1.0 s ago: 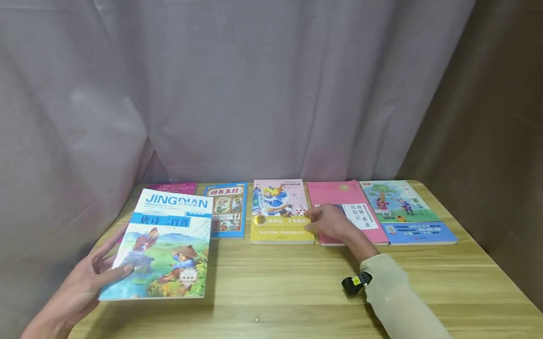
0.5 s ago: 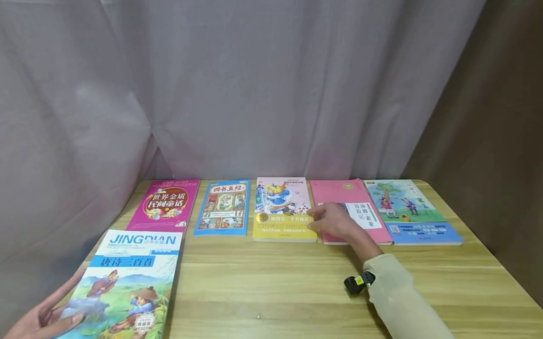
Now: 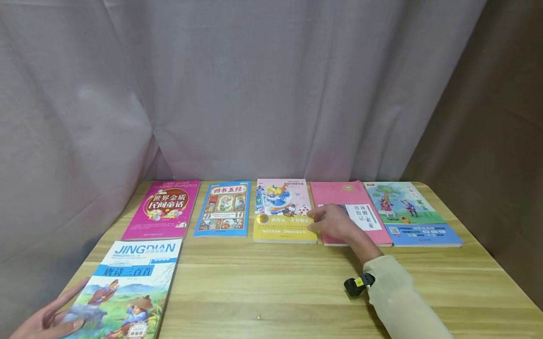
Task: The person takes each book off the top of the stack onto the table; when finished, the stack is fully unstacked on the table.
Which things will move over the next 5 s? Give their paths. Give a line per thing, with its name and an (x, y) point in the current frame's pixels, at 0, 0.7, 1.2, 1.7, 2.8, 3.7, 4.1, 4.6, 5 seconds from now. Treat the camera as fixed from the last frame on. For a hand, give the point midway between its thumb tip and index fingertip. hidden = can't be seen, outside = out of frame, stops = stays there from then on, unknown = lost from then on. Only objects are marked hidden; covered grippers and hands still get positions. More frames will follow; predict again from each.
left hand: (96, 296) (94, 294) (92, 299) (104, 284) (265, 213) (276, 213) (274, 216) (274, 213) (270, 212)

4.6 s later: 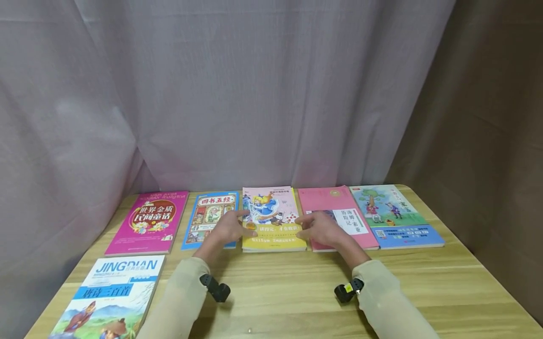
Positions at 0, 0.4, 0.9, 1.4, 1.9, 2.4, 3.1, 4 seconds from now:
pink and yellow Alice book: (271, 217) (269, 216) (265, 218) (263, 218) (257, 213) (222, 222) (198, 290) (197, 301)
left hand: (263, 221) (259, 219) (252, 217) (249, 216) (241, 211) (203, 225) (178, 289) (175, 308)

